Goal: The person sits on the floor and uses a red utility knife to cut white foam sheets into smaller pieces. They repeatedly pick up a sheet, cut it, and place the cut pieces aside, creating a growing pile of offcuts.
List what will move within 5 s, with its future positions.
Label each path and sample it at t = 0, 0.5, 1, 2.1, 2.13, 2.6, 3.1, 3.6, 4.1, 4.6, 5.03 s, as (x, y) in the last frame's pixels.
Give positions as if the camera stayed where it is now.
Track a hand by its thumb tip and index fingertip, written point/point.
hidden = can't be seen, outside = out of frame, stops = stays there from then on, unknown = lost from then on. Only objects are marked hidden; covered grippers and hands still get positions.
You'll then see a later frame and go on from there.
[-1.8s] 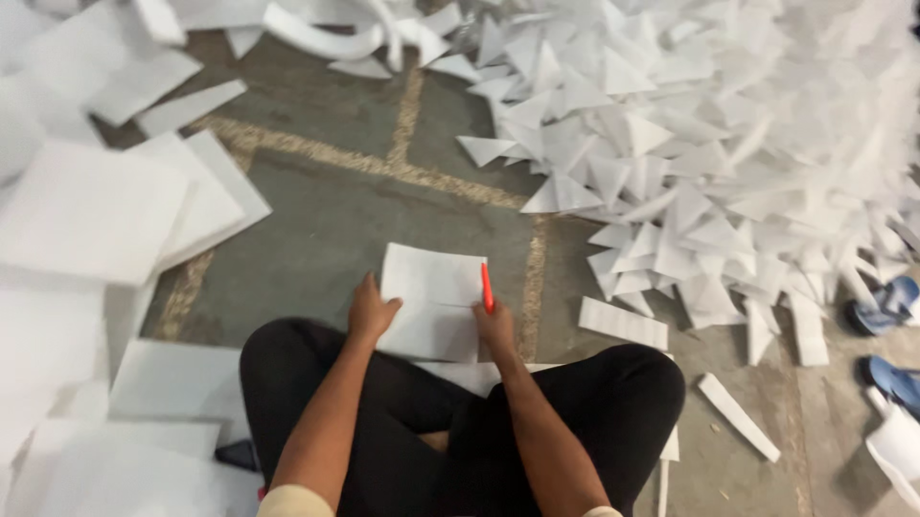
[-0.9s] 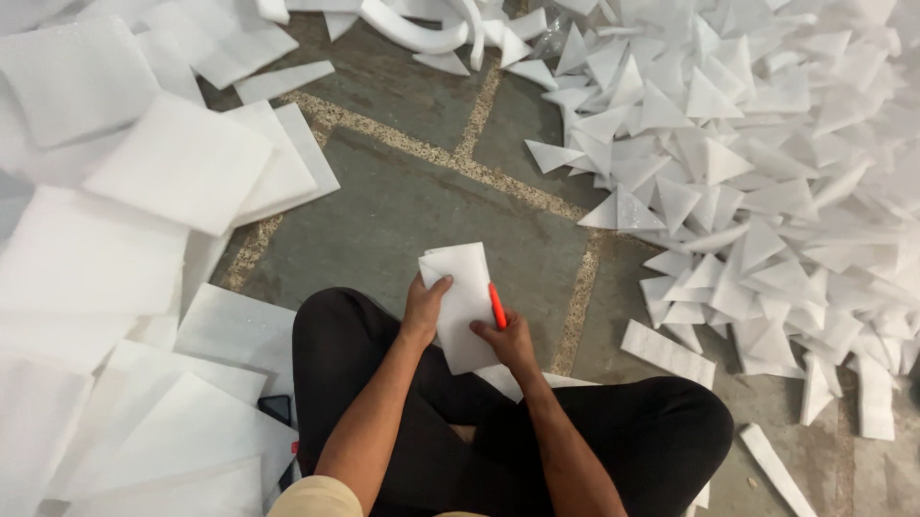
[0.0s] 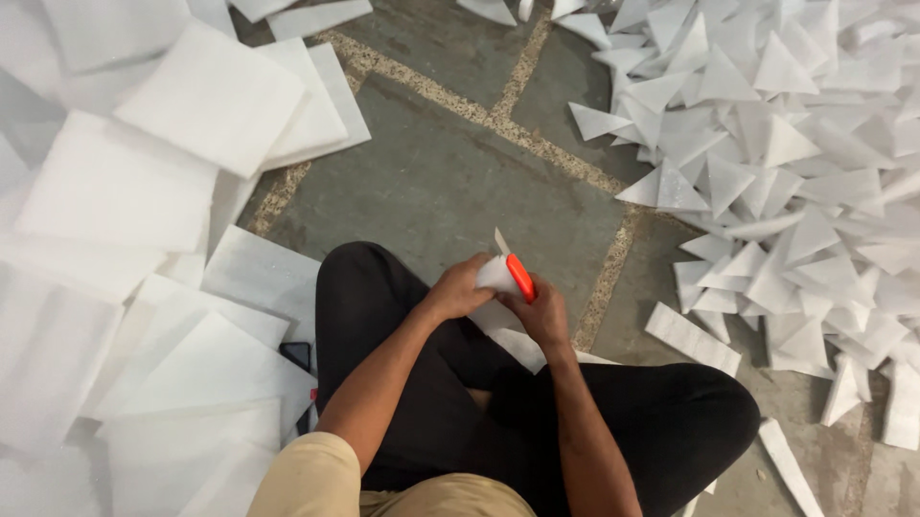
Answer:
red utility knife: (519, 276) (533, 279) (626, 295) (576, 284) (575, 284) (558, 277) (514, 274) (468, 179) (459, 157) (497, 295) (494, 281)
white foam sheet: (493, 284) (502, 315) (522, 317) hidden hidden hidden hidden hidden hidden hidden hidden
white foam sheet: (210, 98) (210, 98) (210, 98) (220, 89) (228, 86) (449, 196) (462, 203) stops
left hand: (492, 291)/(491, 260) (508, 309)/(503, 266) (544, 325)/(571, 276) (260, 165)/(261, 127) (273, 164)/(273, 128) (474, 255)/(489, 234) (445, 248)/(442, 193) (447, 223)/(448, 191) (451, 223)/(449, 191) (448, 223)/(447, 190) (453, 235)/(449, 199)
right hand: (500, 295)/(514, 278) (522, 291)/(536, 281) (619, 303)/(622, 295) (555, 287)/(561, 283) (554, 289)/(561, 284) (540, 300)/(549, 282) (518, 302)/(527, 275) (479, 215)/(474, 181) (469, 187)/(463, 158) (511, 331)/(504, 296) (510, 317)/(507, 280)

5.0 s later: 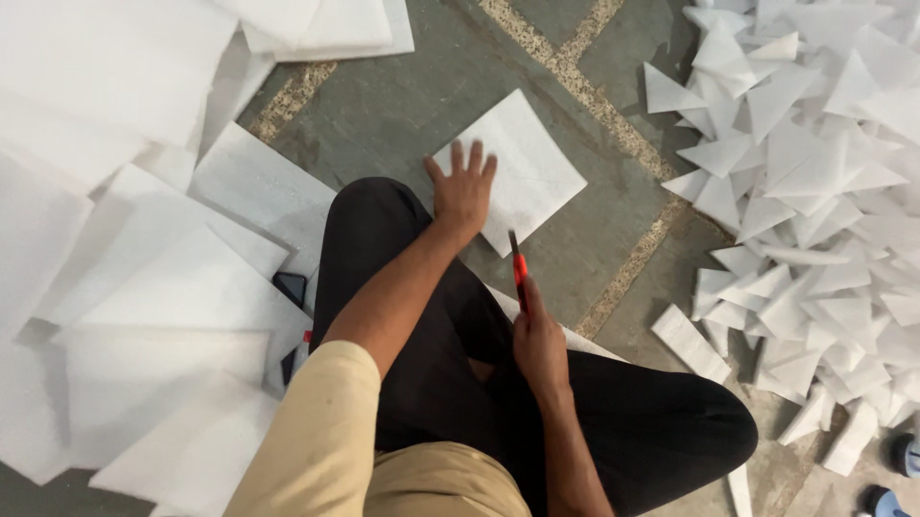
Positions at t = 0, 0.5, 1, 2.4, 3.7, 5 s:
red utility knife: (519, 270) (524, 132) (519, 180) (522, 207) (525, 142) (586, 239)
white foam sheet: (509, 171) (512, 177) (514, 178) (519, 176) (519, 173) (527, 229)
left hand: (481, 201)/(488, 162) (484, 218)/(490, 152) (486, 221)/(492, 154) (490, 213)/(496, 151) (496, 206)/(503, 149) (506, 210)/(493, 176)
right hand: (525, 313)/(533, 274) (526, 171)/(529, 135) (524, 212)/(523, 177) (522, 250)/(526, 209) (525, 179)/(530, 145) (562, 251)/(560, 254)

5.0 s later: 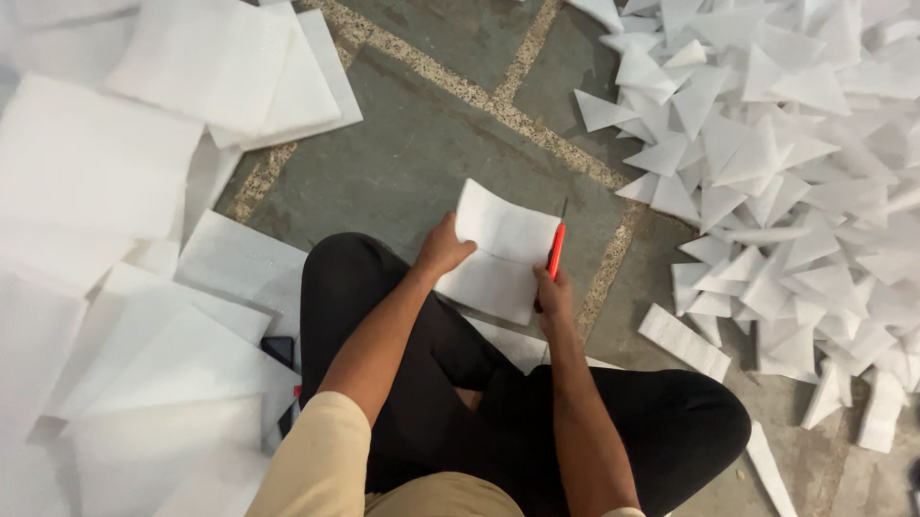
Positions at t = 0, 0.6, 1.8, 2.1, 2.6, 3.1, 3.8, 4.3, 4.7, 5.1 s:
red utility knife: (556, 250) (541, 256) (517, 290) (513, 284) (520, 279) (564, 306) (658, 289) (583, 278) (551, 260) (537, 260)
white foam sheet: (499, 254) (492, 248) (492, 284) (489, 314) (502, 294) (530, 348) hidden hidden hidden hidden
white foam sheet: (201, 63) (201, 63) (201, 63) (201, 63) (201, 63) (201, 63) (201, 63) (201, 63) (190, 3) (221, 38)
left hand: (474, 241)/(455, 213) (494, 246)/(488, 226) (480, 268)/(475, 242) (502, 292)/(498, 270) (488, 314)/(495, 280) (522, 346)/(523, 299) (740, 117)/(712, 35) (352, 132)/(327, 80) (296, 116)/(235, 56) (261, 121)/(258, 81)
right hand: (537, 267)/(537, 270) (515, 266)/(511, 257) (508, 311)/(518, 286) (495, 311)/(518, 271) (498, 322)/(515, 277) (551, 331)/(571, 311) (631, 292)/(639, 289) (562, 291)/(576, 282) (536, 275)/(548, 268) (529, 275)/(537, 263)

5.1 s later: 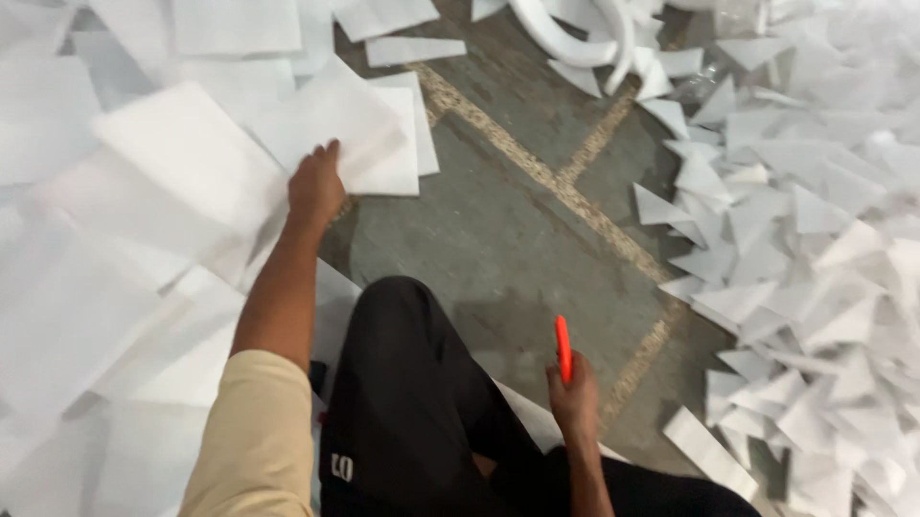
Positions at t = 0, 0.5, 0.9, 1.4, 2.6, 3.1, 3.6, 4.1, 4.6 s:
red utility knife: (563, 349) (666, 380) (668, 386) (686, 386) (506, 221) (511, 265) (528, 372) (520, 250) (517, 243)
white foam sheet: (328, 122) (572, 338) (566, 353) (527, 290) (512, 270) stops
left hand: (331, 172)/(336, 137) (531, 377)/(563, 371) (533, 309)/(519, 300) (480, 291)/(463, 280) (481, 269)/(485, 245) (483, 273)/(488, 244) (491, 290)/(490, 286) (493, 309)/(496, 250) (495, 307)/(498, 249)
right hand: (552, 362)/(563, 351) (639, 378)/(637, 370) (635, 383)/(623, 386) (647, 381)/(664, 375) (506, 254)/(511, 222) (514, 289)/(515, 259) (530, 412)/(537, 374) (519, 279)/(527, 249) (518, 269)/(520, 241)

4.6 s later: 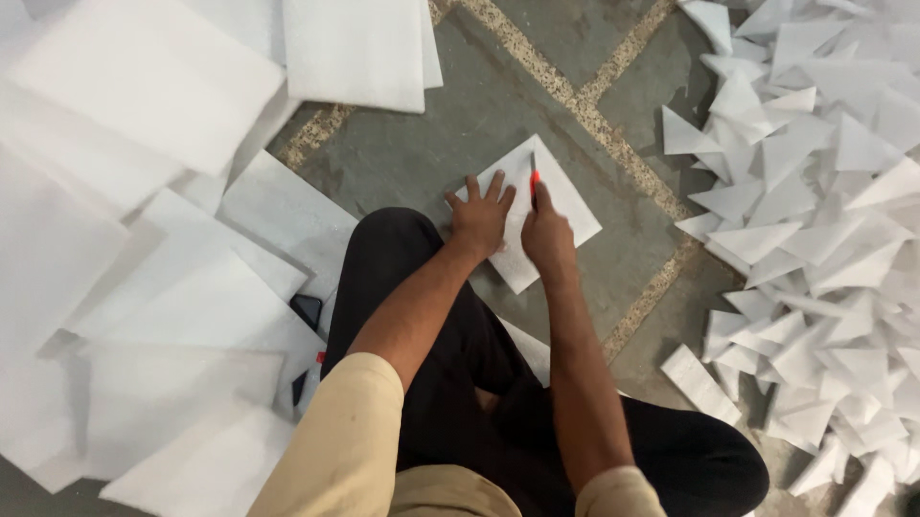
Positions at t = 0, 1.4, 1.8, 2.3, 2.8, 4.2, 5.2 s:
red utility knife: (535, 182) (533, 230) (524, 336) (543, 220) (540, 188) (557, 288) (546, 323)
white foam sheet: (525, 213) (531, 214) (533, 210) (531, 213) (531, 208) (529, 274) (506, 334)
left hand: (501, 249)/(511, 187) (506, 253)/(510, 190) (504, 227)/(501, 224) (510, 246)/(520, 191) (508, 237)/(517, 189) (535, 278)/(525, 252) (518, 313)/(522, 300)
right hand: (533, 212)/(538, 181) (531, 260)/(538, 224) (523, 374)/(533, 336) (537, 252)/(552, 220) (535, 219)/(543, 189) (552, 297)/(544, 287) (515, 332)/(547, 310)

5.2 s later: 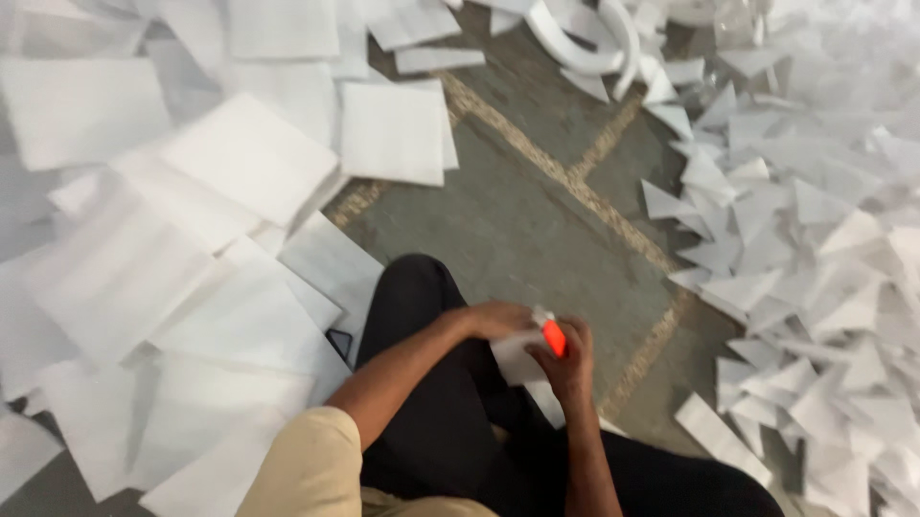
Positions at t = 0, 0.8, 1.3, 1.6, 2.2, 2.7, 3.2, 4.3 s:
red utility knife: (553, 335) (614, 348) (729, 394) (704, 382) (668, 352) (665, 352) (658, 336) (620, 324)
white foam sheet: (520, 352) (550, 360) (617, 388) hidden hidden hidden hidden hidden
left hand: (530, 334)/(535, 325) (538, 357)/(538, 311) (629, 408)/(666, 369) outside outside outside/(885, 492) (679, 459)/(768, 398) (159, 291)/(68, 293)
right hand: (527, 346)/(552, 322) (591, 363)/(610, 360) (703, 379)/(701, 377) (682, 371)/(678, 371) (643, 350)/(643, 350) (639, 347)/(640, 345) (632, 341)/(632, 341) (595, 325)/(598, 328)

